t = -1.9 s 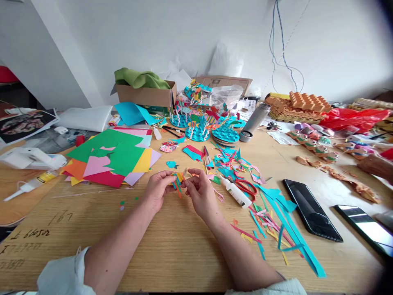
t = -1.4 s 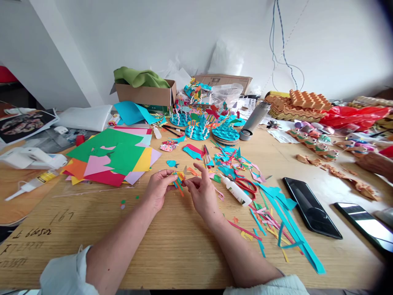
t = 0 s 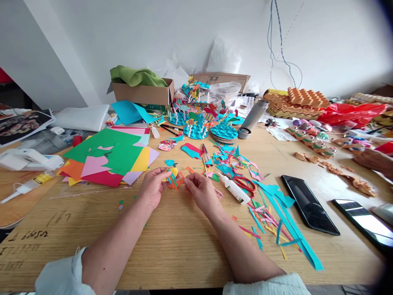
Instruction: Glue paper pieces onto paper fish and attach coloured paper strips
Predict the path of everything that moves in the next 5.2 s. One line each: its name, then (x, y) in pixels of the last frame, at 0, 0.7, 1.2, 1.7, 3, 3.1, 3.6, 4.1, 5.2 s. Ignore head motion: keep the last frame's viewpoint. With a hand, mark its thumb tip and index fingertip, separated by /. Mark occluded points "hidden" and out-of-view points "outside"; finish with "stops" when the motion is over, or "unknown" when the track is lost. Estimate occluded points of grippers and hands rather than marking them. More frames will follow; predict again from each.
left hand: (176, 172)/(173, 171) (182, 176)/(180, 174) (183, 176)/(180, 175) (183, 176)/(180, 175) (182, 176)/(179, 174) (181, 176)/(179, 174) (181, 176)/(178, 174) (183, 177)/(180, 176) (178, 175)/(176, 174)

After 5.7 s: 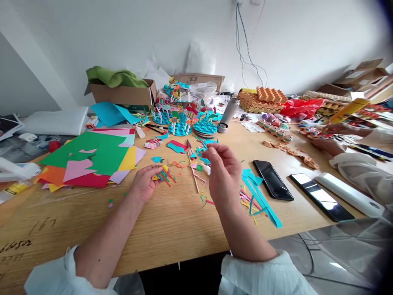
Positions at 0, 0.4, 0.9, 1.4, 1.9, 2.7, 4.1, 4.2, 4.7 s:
thin yellow paper strip: (203, 151) (241, 184) (259, 223) hidden hidden hidden hidden hidden hidden
green paper strip: hidden hidden hidden hidden hidden hidden (182, 158) (176, 158) (169, 170)
left hand: (166, 168)/(165, 167) (168, 171)/(166, 169) (169, 173)/(168, 170) (169, 173)/(169, 172) (167, 172)/(170, 171) (166, 174)/(171, 172) (160, 166)/(164, 164) (158, 165)/(162, 161) (160, 164)/(160, 163)
right hand: (212, 148)/(209, 148) (258, 181)/(255, 175) (266, 224)/(269, 215) (240, 232)/(241, 222) (247, 241)/(245, 232) (244, 183)/(242, 185) (187, 164)/(189, 166) (180, 162)/(182, 164) (173, 169)/(173, 171)

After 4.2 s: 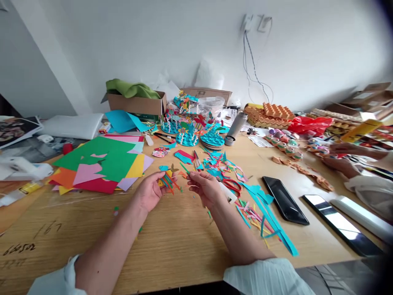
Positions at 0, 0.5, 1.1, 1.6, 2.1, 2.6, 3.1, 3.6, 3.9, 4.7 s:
yellow paper fish with coloured stripes: (166, 179) (168, 180) (171, 183) (165, 180) (170, 184) stops
green paper strip: (184, 169) (177, 180) (177, 184) (186, 170) (177, 179) (174, 181) stops
left hand: (166, 174)/(170, 171) (168, 174)/(168, 173) (173, 177)/(173, 176) (168, 174)/(168, 173) (172, 177)/(172, 175) (175, 177)/(173, 174) stops
right hand: (188, 173)/(190, 175) (181, 180)/(180, 182) (178, 184)/(180, 187) (187, 175)/(188, 179) (177, 181)/(179, 186) (177, 182)/(180, 188) stops

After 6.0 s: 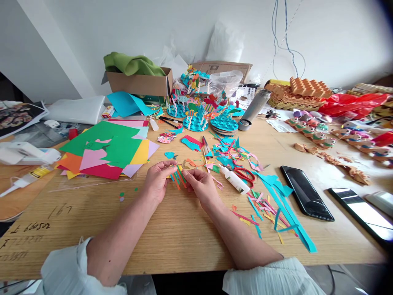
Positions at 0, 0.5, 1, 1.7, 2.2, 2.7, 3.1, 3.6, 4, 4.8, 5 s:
yellow paper fish with coloured stripes: (176, 175) (177, 174) (178, 175) (178, 175) (177, 174) (177, 172) (185, 168) (185, 170) (185, 170) (180, 170) (182, 171)
green paper strip: (179, 175) (180, 174) (180, 174) (180, 175) (180, 174) (180, 172) (187, 166) (187, 168) stops
left hand: (181, 168)/(177, 163) (182, 169)/(178, 164) (183, 169)/(179, 164) (186, 170)/(181, 171) (182, 165)/(182, 168) (181, 167)/(179, 167) (181, 167)/(181, 167) (185, 169)/(183, 170) (185, 169)/(184, 171) (181, 163)/(179, 166) (182, 162)/(181, 170)
right hand: (182, 170)/(182, 178) (181, 172)/(184, 179) (180, 174)/(183, 179) (181, 174)/(182, 179) (181, 175)/(184, 180) (181, 175)/(184, 180) (186, 170)/(188, 176) (189, 167)/(190, 173) (187, 168)/(189, 175) stops

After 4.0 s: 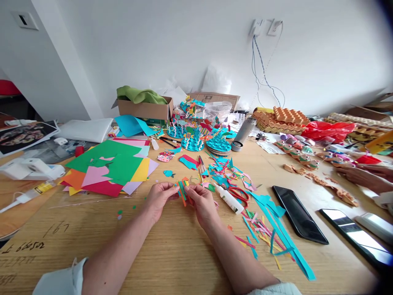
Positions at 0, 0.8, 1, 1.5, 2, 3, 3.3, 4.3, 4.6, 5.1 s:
yellow paper fish with coloured stripes: (182, 188) (178, 188) (179, 189) (175, 195) (176, 193) (176, 193) (179, 194) stops
green paper strip: (184, 186) (180, 186) (182, 187) (178, 194) (179, 192) (181, 192) (182, 193) (185, 194) stops
right hand: (184, 186)/(186, 193) (184, 186)/(183, 191) (183, 187)/(184, 193) (178, 191)/(179, 197) (178, 191)/(181, 196) (233, 210)/(233, 211) (208, 216)/(205, 219) (240, 217)/(236, 215) (267, 215)/(262, 215) (255, 212)/(254, 214)

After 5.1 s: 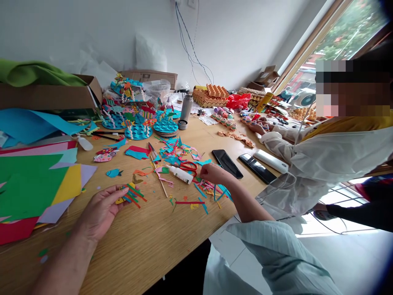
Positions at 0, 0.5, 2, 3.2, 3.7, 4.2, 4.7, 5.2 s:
yellow paper fish with coloured stripes: (128, 193) (128, 194) (129, 195) (119, 191) (118, 192) (114, 190) (118, 189) (120, 192)
green paper strip: (133, 190) (134, 191) (134, 192) (123, 191) (122, 191) (118, 189) (120, 187) (123, 191)
green paper strip: hidden hidden (204, 163) (130, 184) (127, 187) (122, 184) (122, 185) (125, 188)
left hand: (131, 190)/(129, 188) (132, 190)/(130, 188) (134, 191)/(134, 190) (120, 185)/(123, 183) (119, 185)/(119, 184) (113, 182)/(112, 183) (120, 183)/(121, 186) (123, 184)/(125, 185)
right hand: (203, 177)/(202, 179) (203, 175)/(204, 180) (208, 154)/(209, 157) (125, 179)/(134, 177) (127, 187)/(130, 177) (126, 188)/(132, 180) (125, 187)/(133, 176) (124, 190)/(134, 173)

